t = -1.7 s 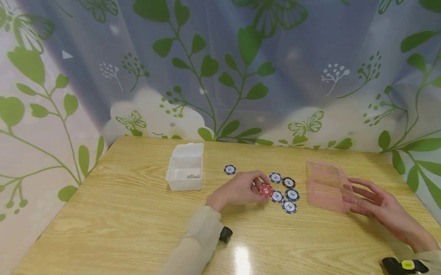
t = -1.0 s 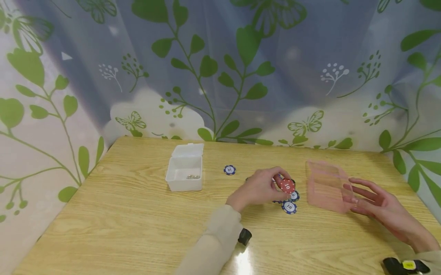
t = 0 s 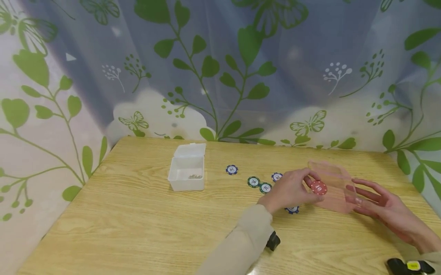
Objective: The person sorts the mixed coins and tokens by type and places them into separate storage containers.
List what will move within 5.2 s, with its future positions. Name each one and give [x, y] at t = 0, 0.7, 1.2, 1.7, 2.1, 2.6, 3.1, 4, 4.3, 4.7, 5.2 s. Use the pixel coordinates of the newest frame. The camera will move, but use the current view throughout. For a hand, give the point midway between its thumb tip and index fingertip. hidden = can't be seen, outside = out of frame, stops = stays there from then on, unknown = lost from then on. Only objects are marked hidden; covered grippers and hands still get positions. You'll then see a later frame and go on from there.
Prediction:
red poker chip: [318, 188] [325, 188] [324, 188] [320, 200] stops
blue and white poker chip: [279, 198] [279, 198] [279, 198] [279, 198] [279, 198] [279, 198] [278, 197] [278, 198] [277, 199] [278, 196] [289, 189]
left hand: [317, 188] [323, 187] [323, 188] [318, 187] [297, 184] [280, 191] [277, 195] [275, 197] [276, 198] [277, 196] [288, 189]

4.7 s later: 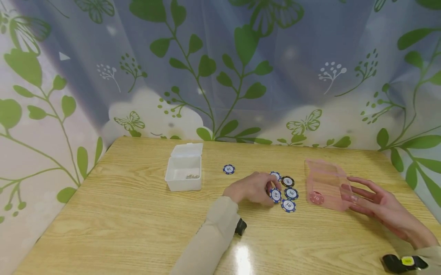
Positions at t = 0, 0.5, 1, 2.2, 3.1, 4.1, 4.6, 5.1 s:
blue and white poker chip: [275, 195] [286, 187] [299, 184] [319, 184] [318, 189] stops
left hand: [274, 195] [285, 188] [298, 184] [318, 185] [307, 183] [291, 189] stops

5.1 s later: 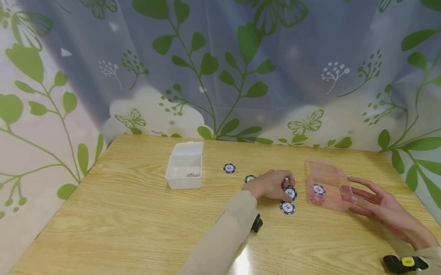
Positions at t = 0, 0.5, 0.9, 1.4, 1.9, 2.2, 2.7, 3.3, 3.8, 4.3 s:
dark blue poker chip: [290, 193] [289, 194] [288, 194] [289, 189] [295, 180] [302, 179] [319, 181] [323, 181] [321, 182] [329, 198]
left hand: [289, 191] [287, 194] [286, 193] [286, 189] [293, 181] [300, 180] [317, 182] stops

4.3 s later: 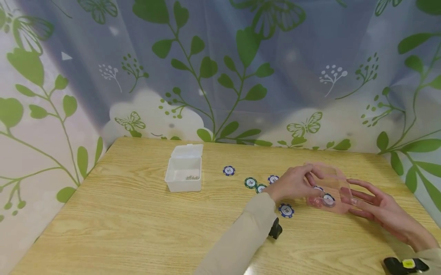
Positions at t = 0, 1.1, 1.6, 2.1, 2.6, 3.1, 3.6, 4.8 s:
left hand: [317, 184] [292, 188] [286, 201] [285, 207] [285, 209] [283, 209] [281, 207] [278, 206]

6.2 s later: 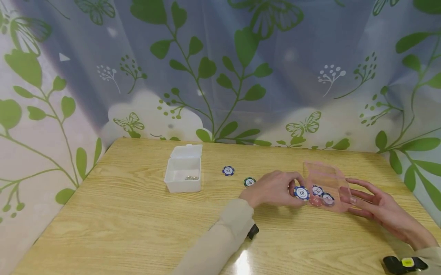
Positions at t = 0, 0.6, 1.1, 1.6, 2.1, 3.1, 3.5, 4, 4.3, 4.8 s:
blue and white poker chip: [301, 193] [312, 185] [317, 181] [318, 182] [317, 182] [317, 188] stops
left hand: [300, 193] [310, 187] [315, 181] [316, 182] [316, 181] [290, 171] [285, 174] [285, 181] stops

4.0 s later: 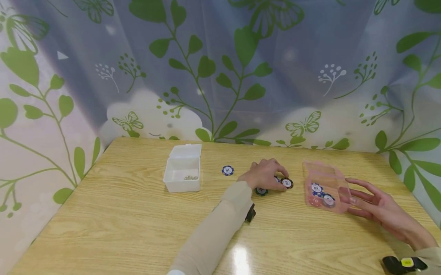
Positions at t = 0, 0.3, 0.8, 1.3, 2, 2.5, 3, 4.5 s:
black poker chip: [287, 183] [287, 183] [287, 183] [286, 181] [285, 181] [283, 180] [284, 178] [309, 179]
left hand: [284, 181] [285, 182] [284, 182] [283, 181] [285, 182] [282, 181] [282, 179] [308, 180]

